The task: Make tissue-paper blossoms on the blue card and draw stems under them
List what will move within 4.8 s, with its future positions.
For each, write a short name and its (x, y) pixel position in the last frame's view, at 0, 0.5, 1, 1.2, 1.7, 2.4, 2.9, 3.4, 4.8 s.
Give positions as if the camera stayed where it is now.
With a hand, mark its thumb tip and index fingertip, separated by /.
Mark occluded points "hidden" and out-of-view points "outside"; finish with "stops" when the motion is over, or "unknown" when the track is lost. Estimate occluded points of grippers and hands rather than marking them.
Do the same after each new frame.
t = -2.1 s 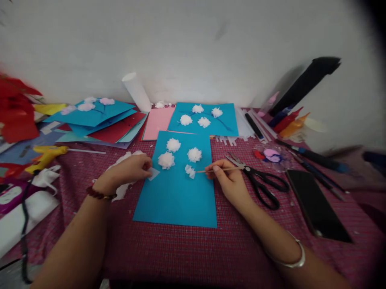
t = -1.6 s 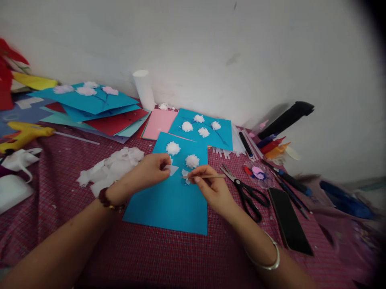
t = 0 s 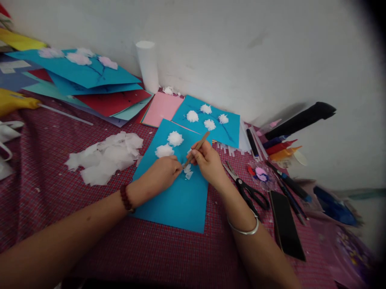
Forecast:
wooden pointed craft stick: (197, 149) (196, 149) (204, 149) (204, 158) (216, 168) (218, 170) (205, 174) (205, 171) (201, 155)
white tissue square: hidden hidden hidden hidden hidden (115, 135) (175, 167) (173, 165) (185, 171)
left hand: (181, 169)/(179, 178) (178, 170)/(179, 175) (180, 165)/(181, 171) (180, 165)/(186, 167) (111, 125)/(111, 133) (118, 132)/(113, 135) (178, 168)/(175, 167) (169, 165)/(167, 167) (179, 171)/(179, 177)
right hand: (193, 151)/(193, 149) (193, 150)/(191, 151) (204, 146)/(203, 148) (203, 156)/(204, 157) (217, 166)/(215, 165) (217, 168)/(214, 167) (204, 176)/(198, 175) (199, 174)/(193, 171) (198, 157)/(193, 159)

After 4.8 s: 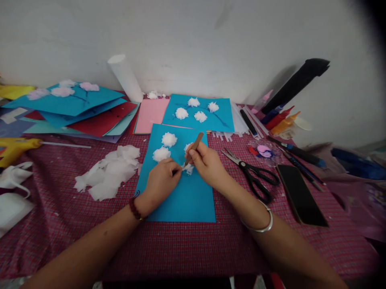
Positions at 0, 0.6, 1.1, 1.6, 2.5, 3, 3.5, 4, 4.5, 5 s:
wooden pointed craft stick: (194, 149) (184, 153) (202, 147) (212, 153) (213, 157) (214, 158) (214, 159) (201, 166) (200, 161) (203, 162)
white tissue square: hidden hidden hidden hidden (126, 145) (149, 157) (154, 160) (153, 158) (179, 176) (184, 168)
left hand: (179, 170)/(181, 175) (179, 167)/(180, 171) (178, 164)/(180, 167) (147, 168)/(151, 171) (124, 142)/(127, 145) (150, 157)/(150, 151) (147, 164)/(155, 153) (149, 157)/(145, 158) (177, 172)/(184, 176) (182, 165)/(187, 163)
right hand: (191, 152)/(186, 155) (182, 158)/(179, 162) (200, 146)/(197, 149) (212, 152)/(210, 152) (212, 154)/(209, 156) (214, 155)/(211, 156) (212, 156)/(209, 157) (196, 169)/(191, 169) (199, 164)/(194, 163) (200, 166)/(194, 165)

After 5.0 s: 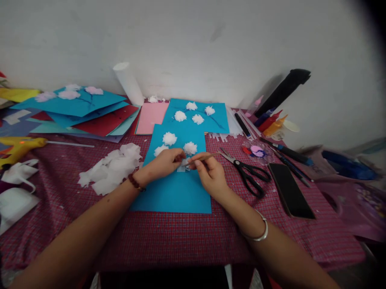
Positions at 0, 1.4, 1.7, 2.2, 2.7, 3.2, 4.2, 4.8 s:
wooden pointed craft stick: (200, 158) (211, 151) (200, 154) (198, 155) (202, 154) (212, 151) (202, 156) (220, 151)
left hand: (181, 162)/(185, 161) (181, 164)/(183, 168) (181, 161)/(182, 165) (182, 166)/(184, 165) (182, 161)/(184, 165) (180, 161)/(182, 165) (181, 164)/(186, 162) (184, 164)/(192, 169)
right hand: (197, 161)/(192, 161) (207, 150)/(205, 151) (198, 153)/(196, 154) (198, 153)/(195, 152) (200, 153)/(197, 153) (208, 150)/(205, 150) (199, 156)/(195, 157) (215, 150)/(212, 151)

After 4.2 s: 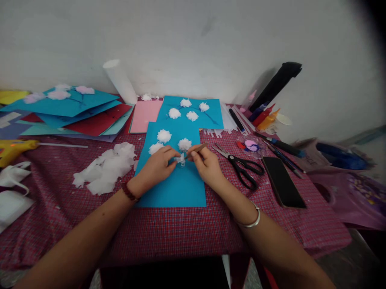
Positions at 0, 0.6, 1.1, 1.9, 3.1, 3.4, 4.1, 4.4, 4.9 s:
wooden pointed craft stick: (195, 152) (213, 146) (204, 151) (213, 148) (205, 151) (206, 151) (207, 150) (211, 148) (205, 151)
white tissue square: hidden hidden hidden hidden hidden (106, 149) (175, 179) (187, 173) (190, 167)
left hand: (176, 161)/(180, 159) (178, 161)/(187, 166) (184, 156)/(185, 160) (111, 138)/(114, 137) (113, 150)/(121, 147) (107, 148)/(105, 150) (172, 175)/(173, 179) (180, 170)/(182, 167) (184, 164)/(186, 165)
right hand: (193, 152)/(189, 153) (208, 145)/(206, 146) (200, 152)/(196, 152) (210, 144)/(209, 146) (204, 147)/(202, 150) (204, 147)/(203, 149) (204, 148)/(202, 150) (210, 144)/(207, 146) (202, 150)/(199, 152)

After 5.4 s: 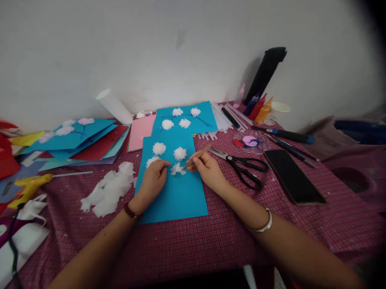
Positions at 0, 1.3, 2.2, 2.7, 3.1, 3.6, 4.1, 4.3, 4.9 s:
wooden pointed craft stick: (197, 157) (194, 159) (202, 154) (200, 155) (200, 155) (200, 155) (192, 165) (190, 168) (177, 180)
white tissue square: hidden hidden hidden hidden hidden hidden (167, 189) (159, 185) (154, 199)
left hand: (164, 168)/(171, 166) (174, 172)/(179, 169) (175, 168)/(179, 162) (116, 168)/(120, 168) (115, 164)/(113, 166) (116, 167)/(111, 167) (164, 190)/(167, 184) (155, 187)/(155, 189) (150, 201)/(156, 189)
right hand: (192, 158)/(191, 159) (191, 157)/(190, 158) (198, 153)/(198, 153) (197, 154)/(197, 154) (197, 154)/(196, 155) (198, 154)/(196, 155) (190, 162)/(190, 164) (187, 166)/(186, 168) (175, 181)/(172, 183)

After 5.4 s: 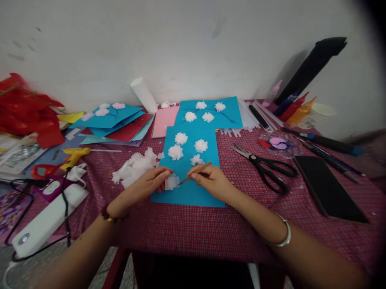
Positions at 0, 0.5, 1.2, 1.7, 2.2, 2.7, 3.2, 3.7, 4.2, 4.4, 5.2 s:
wooden pointed craft stick: (194, 174) (197, 170) (229, 156) (247, 143) (246, 144) (223, 155) stops
white tissue square: (171, 183) (178, 178) (187, 172) (180, 176) stops
white tissue square: (175, 182) (174, 184) (225, 182) (229, 180) (233, 201) (190, 174) (189, 159) (186, 161) (190, 162) (197, 164) (202, 161)
left hand: (172, 176)/(175, 176) (130, 166)/(128, 155) (191, 166)/(185, 174) (221, 178)/(223, 179) (224, 194)/(226, 201) (186, 171)/(185, 175) (185, 159)/(184, 162) (186, 160)/(185, 161) (187, 163)/(186, 166) (196, 162)/(195, 166) (201, 155)/(198, 159)
right hand: (191, 175)/(188, 179) (198, 167)/(194, 168) (227, 152)/(226, 155) (248, 138)/(245, 141) (244, 141)/(242, 143) (222, 153)/(219, 154) (219, 152)/(216, 154) (220, 153)/(218, 153) (219, 153)/(216, 154) (220, 152)/(216, 153) (220, 155)/(216, 156)

